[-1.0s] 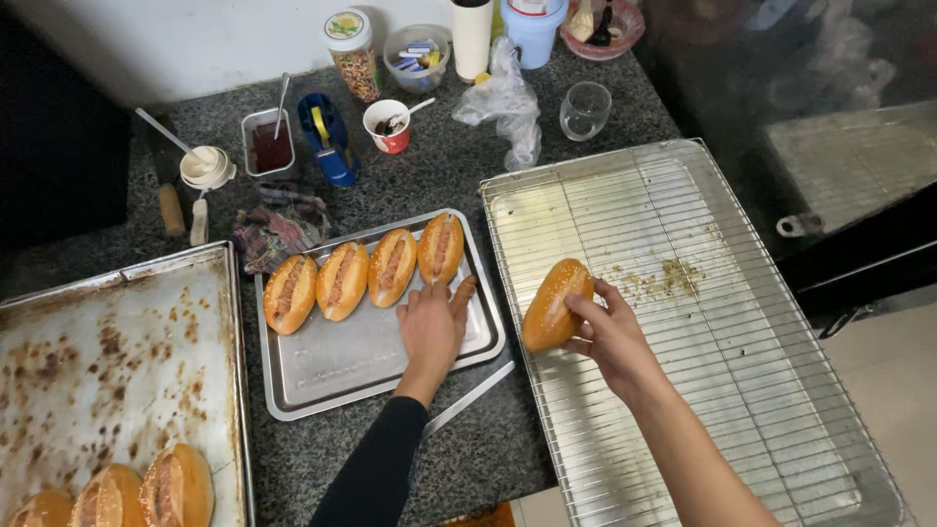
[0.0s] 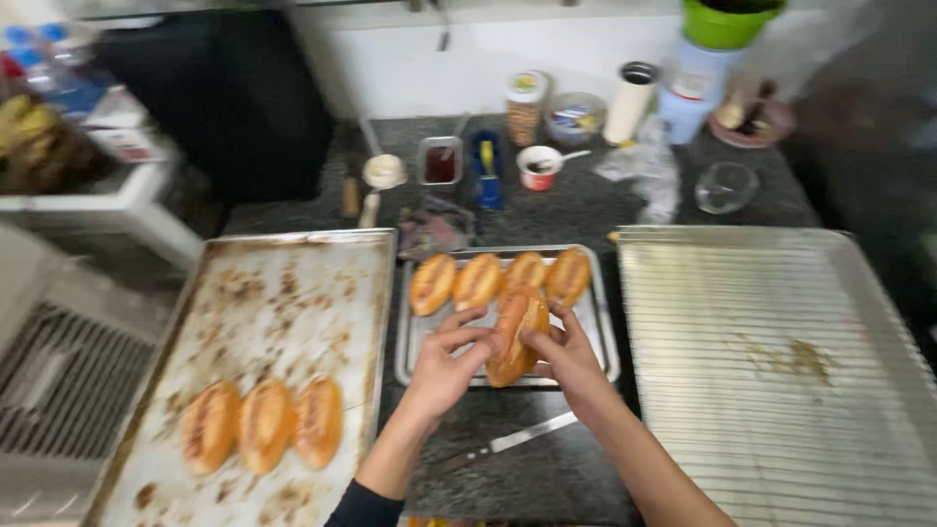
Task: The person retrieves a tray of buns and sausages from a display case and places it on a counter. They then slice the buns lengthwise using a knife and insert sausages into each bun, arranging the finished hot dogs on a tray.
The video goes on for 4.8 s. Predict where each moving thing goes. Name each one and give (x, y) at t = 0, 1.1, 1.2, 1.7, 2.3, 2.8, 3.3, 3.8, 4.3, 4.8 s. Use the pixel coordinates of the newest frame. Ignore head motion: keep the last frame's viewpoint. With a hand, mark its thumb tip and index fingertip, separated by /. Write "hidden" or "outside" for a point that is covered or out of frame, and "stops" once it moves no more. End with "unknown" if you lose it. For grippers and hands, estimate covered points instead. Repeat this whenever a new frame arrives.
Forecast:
sesame hot dog bun: (518, 337) (327, 379) (306, 389) (171, 447) (305, 391) (436, 327) (445, 324) (442, 332) stops
sausage: (507, 328) (314, 382) (292, 391) (146, 463) (279, 400) (428, 328) (439, 322) stops
sesame bun with sausage: (211, 426) (211, 426) (211, 426) (211, 426) (211, 426) (211, 426) (211, 426) (230, 414) (248, 403) (289, 339)
left hand: (492, 346)/(498, 341) (284, 416)/(283, 380) (250, 427)/(234, 378) (192, 485)/(80, 433) (314, 434)/(255, 349) (444, 359)/(415, 286) (453, 356)/(426, 292) (260, 377)/(210, 332) (256, 427)/(193, 372) (299, 375)/(232, 303)
right hand: (528, 331)/(541, 303) (340, 374)/(356, 345) (320, 380)/(340, 348) (206, 447)/(230, 404) (419, 357)/(421, 360) (534, 322)/(529, 325) (527, 323)/(522, 325) (418, 313)/(415, 317) (368, 341)/(365, 343) (431, 326)/(429, 330)

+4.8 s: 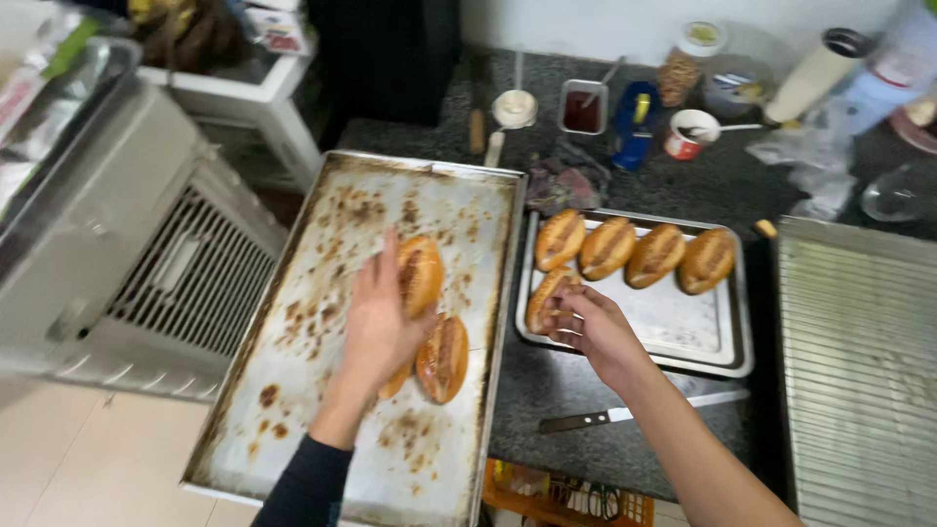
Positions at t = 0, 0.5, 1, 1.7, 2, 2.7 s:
sesame bun with sausage: (417, 275) (655, 307) (720, 313) (721, 322) stops
sesame bun with sausage: (395, 373) (395, 373) (395, 373) (395, 373) (395, 373) (438, 296)
left hand: (434, 316)/(384, 228) (664, 339)/(663, 245) (732, 340)/(738, 264) (626, 302)/(617, 251) (437, 328)/(407, 278) (460, 330)/(403, 257)
right hand: (565, 293)/(558, 296) (738, 316)/(727, 309) (842, 322)/(826, 321) (696, 275)/(688, 278) (567, 277)/(572, 287) (573, 286)/(575, 295)

